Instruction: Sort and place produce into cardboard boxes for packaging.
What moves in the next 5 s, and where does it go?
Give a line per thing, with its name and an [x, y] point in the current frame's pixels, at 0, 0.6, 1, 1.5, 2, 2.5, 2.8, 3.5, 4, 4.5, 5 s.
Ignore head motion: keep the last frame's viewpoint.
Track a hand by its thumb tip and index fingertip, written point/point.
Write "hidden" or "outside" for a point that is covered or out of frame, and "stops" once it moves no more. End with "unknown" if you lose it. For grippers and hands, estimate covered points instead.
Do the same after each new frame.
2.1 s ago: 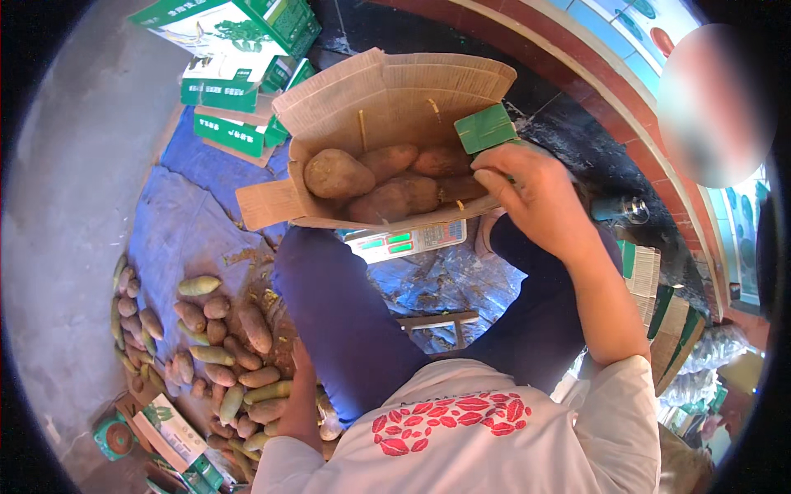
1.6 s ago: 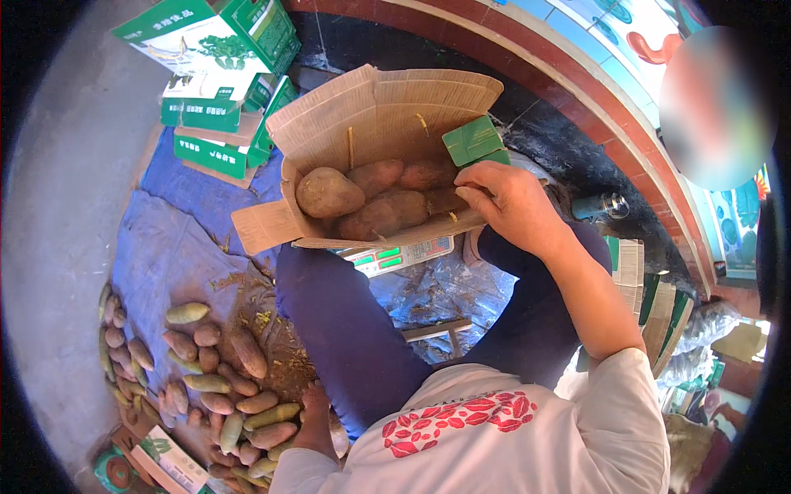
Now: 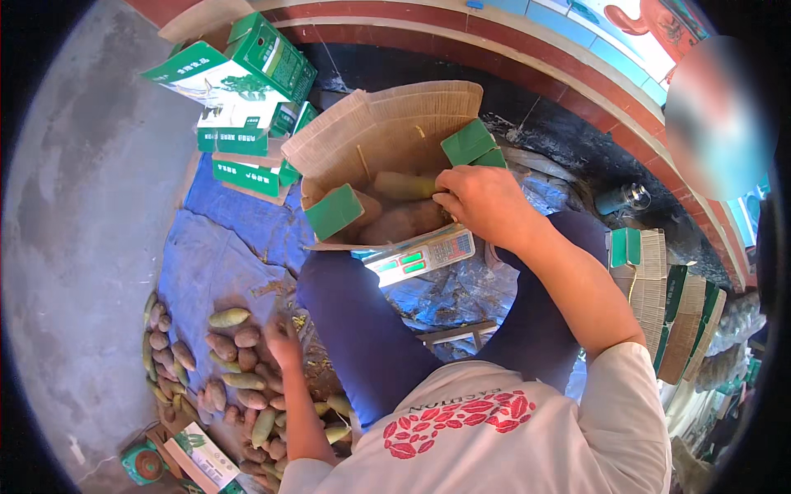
large muddy radish: hidden [344, 408] [339, 407] [246, 327] [338, 183] [422, 180] stops
left hand: [289, 320]/[278, 310] [367, 409]/[361, 404] [363, 409]/[355, 405] [257, 338]/[224, 335] [309, 189]/[277, 170] [308, 174]/[297, 154] [262, 214]/[252, 197] [239, 241]/[229, 234] [258, 237]/[248, 230] [346, 212]/[328, 181] [350, 214]/[332, 191]
right hand: [447, 197]/[452, 191] [435, 198]/[439, 191] [431, 202]/[437, 193] [422, 207]/[432, 198] [432, 196]/[440, 190] [432, 195]/[441, 191] [434, 188]/[442, 184] [439, 163]/[440, 156] [443, 172]/[446, 170] [448, 219]/[452, 217] [384, 193]/[378, 182]

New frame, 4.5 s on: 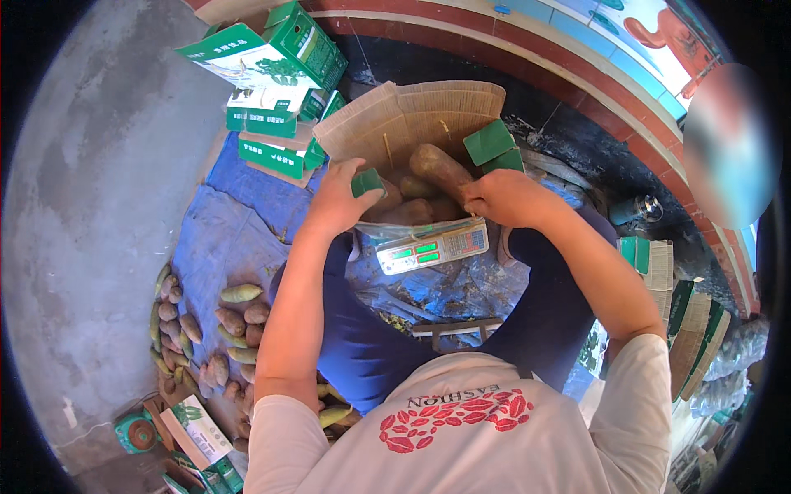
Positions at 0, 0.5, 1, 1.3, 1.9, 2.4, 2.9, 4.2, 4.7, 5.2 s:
small green radish: [414, 186] [414, 186] [414, 186] [405, 175] [378, 141] [216, 274] hidden hidden hidden hidden
empty green and white cardboard box: hidden hidden hidden hidden hidden [659, 316] [630, 315] [617, 307] [605, 311] [641, 263]
empty green and white cardboard box: hidden hidden hidden hidden hidden [675, 342] [675, 342] [668, 338] [659, 335] hidden
left hand: [378, 192]/[363, 161] [381, 194]/[366, 171] [351, 195]/[353, 172] [353, 195]/[356, 172] [388, 188]/[356, 129] [235, 293]/[211, 290] [252, 344]/[237, 339] [277, 282]/[275, 272] [286, 285]/[285, 271] [331, 280]/[326, 256]
right hand: [474, 206]/[478, 206] [414, 180]/[409, 170] [451, 178]/[438, 167] [427, 196]/[424, 193] [395, 164]/[384, 119] [522, 259]/[536, 227] [626, 309]/[636, 301] [645, 340]/[648, 332] [634, 327]/[640, 320] [727, 346]/[739, 334]

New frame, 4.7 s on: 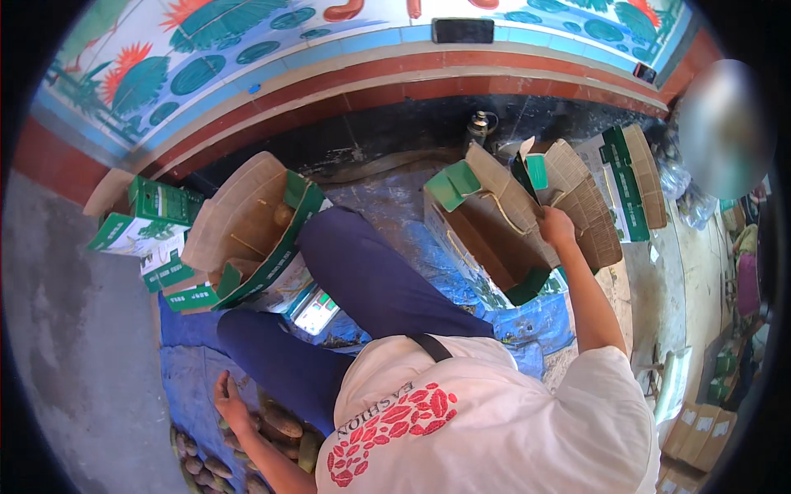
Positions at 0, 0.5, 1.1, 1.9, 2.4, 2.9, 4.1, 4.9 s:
empty green and white cardboard box: [492, 232] [467, 171] [96, 339] [184, 403] [181, 366] [195, 368] stops
empty green and white cardboard box: [569, 204] hidden hidden [169, 325] [178, 318] stops
green and white radish carton: [628, 183] [628, 183] [628, 183] [628, 183] [628, 183] [628, 183] [591, 195] [459, 227]
left hand: [230, 382]/[226, 373] [218, 350]/[205, 336] [195, 394]/[128, 410] [218, 416]/[205, 424] [237, 368]/[227, 368] [242, 386]/[231, 386] [215, 368]/[214, 363] [225, 369]/[222, 363]
right hand: [538, 220]/[542, 210] [622, 141]/[624, 119] [54, 166]/[49, 133] [177, 368]/[174, 370] [204, 368]/[200, 364] [434, 173]/[431, 166] [611, 220]/[612, 220] [483, 276]/[487, 271]

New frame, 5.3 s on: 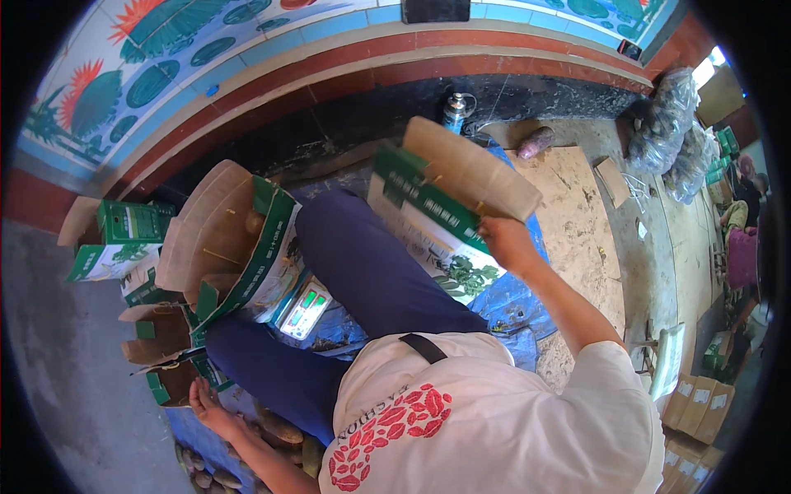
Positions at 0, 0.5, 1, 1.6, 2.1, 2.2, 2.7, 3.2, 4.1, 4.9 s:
green and white radish carton: [447, 212] [421, 151] [128, 310] [104, 392] [140, 367] [138, 365] stops
left hand: [202, 391]/[197, 383] [245, 369]/[229, 356] [239, 375]/[173, 401] [167, 449]/[165, 459] [179, 396]/[162, 400] [178, 393]/[160, 395] [196, 386]/[174, 388] [234, 390]/[213, 387] [258, 398]/[239, 395] [262, 399]/[244, 394]
right hand: [482, 236]/[481, 234] [603, 187]/[597, 170] [353, 61]/outside [81, 337]/[82, 334] [156, 325]/[146, 299] [156, 325]/[142, 300] [173, 356]/[171, 353] outside outside outside

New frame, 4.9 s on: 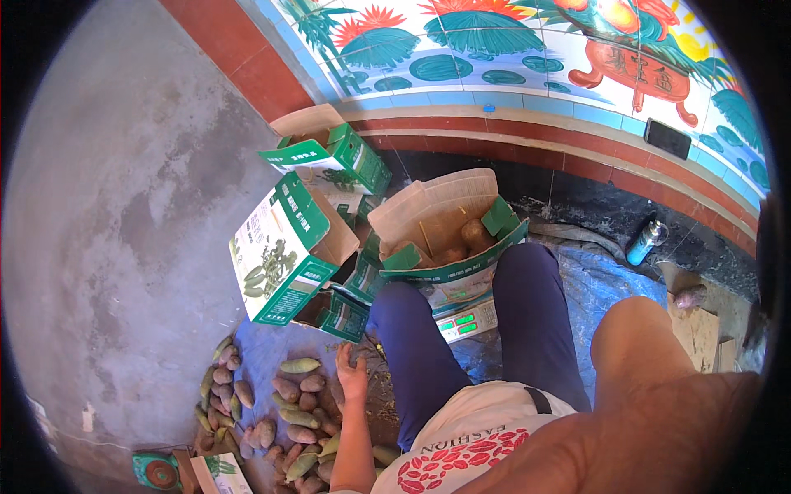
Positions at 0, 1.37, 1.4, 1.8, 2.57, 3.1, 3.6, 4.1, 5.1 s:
green and white cardboard box of radishes: [447, 237] [447, 237] [447, 237] [447, 237] [447, 237] [446, 239] [504, 238] [650, 341] [675, 429]
left hand: [364, 358]/[352, 343] [371, 360]/[357, 347] [371, 361]/[357, 348] [367, 360]/[355, 347] [379, 279]/[370, 254] [418, 286]/[411, 278] [449, 271]/[444, 269] [604, 337]/[601, 338] [358, 288]/[351, 277]
right hand: [660, 477]/[620, 478] [692, 430]/[681, 435] [692, 430]/[682, 436] [695, 455]/[692, 458] [499, 198]/[503, 205] [471, 194]/[470, 195] [550, 220]/[548, 217] [697, 355]/[700, 358] [728, 366]/[736, 362]

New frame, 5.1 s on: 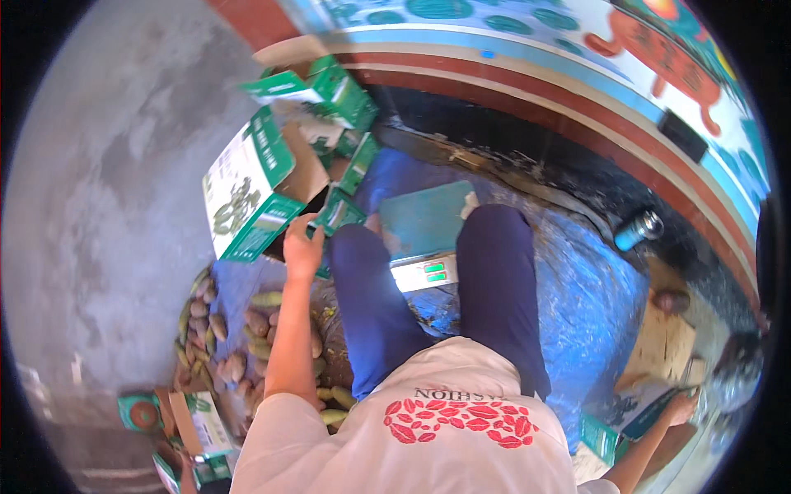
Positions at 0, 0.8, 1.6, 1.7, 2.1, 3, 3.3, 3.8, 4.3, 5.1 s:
green and white cardboard box of radishes: [630, 426] hidden hidden hidden [663, 397] [663, 397] [663, 397] hidden hidden hidden
green and white radish carton: [257, 185] [250, 186] [194, 209] [191, 195] [317, 143] [427, 190] [420, 186] [424, 184] [422, 181] [414, 181]
left hand: [318, 230]/[311, 219] [290, 197]/[261, 177] [147, 232]/[147, 235] [137, 230]/[138, 230] [234, 165]/[234, 159] [365, 197]/[359, 188] [361, 203]/[343, 201] [384, 232]/[364, 218] [302, 260]/[285, 244] [357, 411]/[350, 407]
right hand: [694, 383]/[702, 382] [454, 189]/[449, 179] [458, 194]/[456, 189] [459, 192]/[456, 188] [474, 186]/[472, 177] [485, 182]/[485, 153] [477, 194]/[471, 169] [464, 193]/[464, 181] [455, 193]/[455, 185] [464, 194]/[452, 173]

